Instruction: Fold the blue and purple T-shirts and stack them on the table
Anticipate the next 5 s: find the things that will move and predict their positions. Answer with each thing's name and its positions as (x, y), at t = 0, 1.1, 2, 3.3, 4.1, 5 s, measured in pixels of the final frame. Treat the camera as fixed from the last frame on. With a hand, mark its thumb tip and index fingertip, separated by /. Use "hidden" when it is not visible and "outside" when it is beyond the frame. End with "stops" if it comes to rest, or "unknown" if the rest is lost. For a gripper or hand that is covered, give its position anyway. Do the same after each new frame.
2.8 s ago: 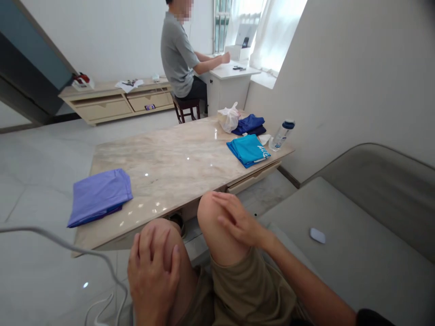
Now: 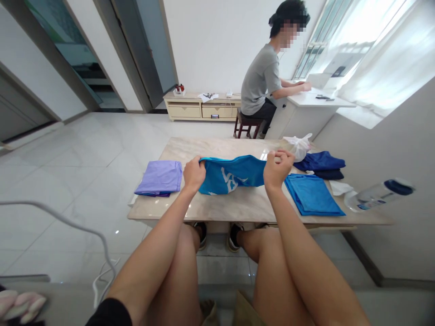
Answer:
turquoise T-shirt with white print: (232, 174) (221, 188) (231, 215) (223, 193) (227, 168) (233, 200)
left hand: (203, 161)/(206, 160) (208, 212)/(207, 205) (206, 215)/(208, 215) (200, 209)/(199, 203) (214, 161)/(212, 154) (202, 272)/(203, 240)
right hand: (271, 151)/(268, 157) (234, 205)/(238, 201) (252, 218)/(251, 215) unknown

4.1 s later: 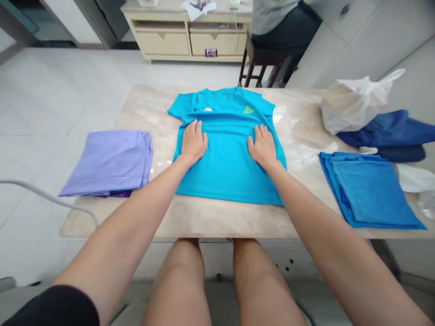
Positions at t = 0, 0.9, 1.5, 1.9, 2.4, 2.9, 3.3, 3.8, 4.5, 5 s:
turquoise T-shirt with white print: (228, 147) (236, 206) stops
left hand: (206, 136)/(203, 123) outside outside outside outside outside outside outside outside outside
right hand: (250, 139)/(254, 128) outside outside outside outside outside outside outside outside outside

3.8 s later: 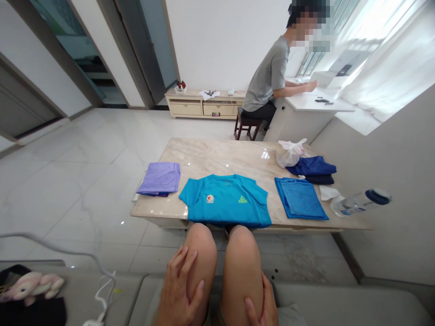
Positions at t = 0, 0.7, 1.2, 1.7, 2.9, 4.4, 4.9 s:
left hand: (194, 277)/(195, 252) (189, 276)/(185, 251) (182, 277)/(176, 252) (181, 276)/(174, 251) (194, 206)/(194, 198) (189, 205)/(190, 200) (184, 197)/(182, 190)
right hand: (248, 296)/(258, 274) (249, 292)/(258, 271) (248, 291)/(257, 269) (250, 291)/(259, 269) (252, 211)/(251, 201) (272, 200)/(274, 197) (273, 196)/(277, 197)

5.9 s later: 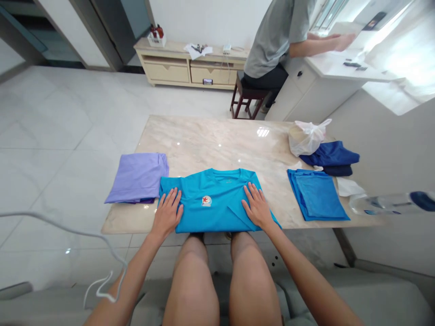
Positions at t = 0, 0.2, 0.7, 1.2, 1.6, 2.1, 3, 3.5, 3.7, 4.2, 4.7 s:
turquoise T-shirt with white print: (217, 200) (225, 195) (225, 195) (230, 193) (239, 195) (234, 194) (229, 194) (225, 197) (225, 197) (225, 200) (226, 195)
left hand: (182, 204)/(183, 191) (189, 189)/(183, 176) (191, 178)/(184, 167) (181, 175)/(175, 167) (209, 185)/(210, 170) (214, 186)/(215, 174) (212, 180)/(213, 167) (211, 181)/(211, 168) (208, 196)/(208, 184) (201, 179)/(197, 178) (201, 159)/(203, 157)
right hand: (243, 200)/(244, 185) (247, 191)/(250, 177) (253, 179)/(254, 169) (270, 184)/(271, 177) (270, 185)/(271, 177) (271, 185)/(271, 176) (244, 181)/(247, 170) (242, 183)/(246, 171) (242, 196)/(244, 184) (251, 180)/(254, 178) (253, 159)/(253, 158)

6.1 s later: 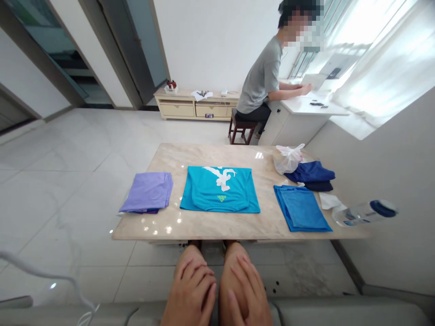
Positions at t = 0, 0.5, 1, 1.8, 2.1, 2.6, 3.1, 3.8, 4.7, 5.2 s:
left hand: (210, 281)/(218, 282) (200, 275)/(206, 274) (191, 272)/(197, 266) (184, 277)/(192, 267) (183, 274)/(191, 267) (182, 280)/(191, 270) (182, 281)/(191, 272) (198, 278)/(204, 271) (190, 282)/(197, 271) (184, 286)/(192, 273)
right hand: (234, 285)/(230, 263) (242, 281)/(237, 262) (234, 283)/(231, 264) (239, 289)/(235, 266) (238, 283)/(233, 265) (232, 282)/(232, 265) (234, 281)/(233, 265) (239, 288)/(236, 267) (251, 287)/(249, 265) (246, 289)/(244, 267)

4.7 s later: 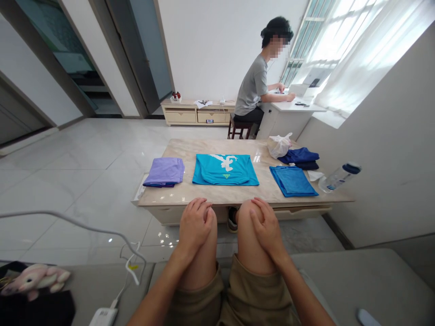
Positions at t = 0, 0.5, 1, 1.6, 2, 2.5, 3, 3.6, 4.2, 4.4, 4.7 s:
turquoise T-shirt with white print: (225, 169) (225, 169) (225, 169) (221, 169) (209, 171) (213, 173) (211, 172) (209, 183) (208, 185) stops
left hand: (208, 209)/(213, 205) (205, 209)/(210, 206) (200, 209)/(205, 205) (199, 203)/(207, 199) (203, 206)/(209, 208) (216, 195)/(214, 182) (208, 185)/(214, 181) (193, 202)/(195, 203) (185, 180)/(184, 177) (185, 189)/(181, 187) (190, 195)/(185, 190)
right hand: (253, 210)/(250, 201) (249, 211)/(247, 201) (256, 185)/(252, 185) (245, 180)/(243, 180) (227, 173)/(225, 172) (222, 181)/(219, 182) (220, 193)/(216, 179) (243, 187)/(236, 189) (226, 169)/(226, 171) (227, 175)/(231, 177) (225, 185)/(231, 187)

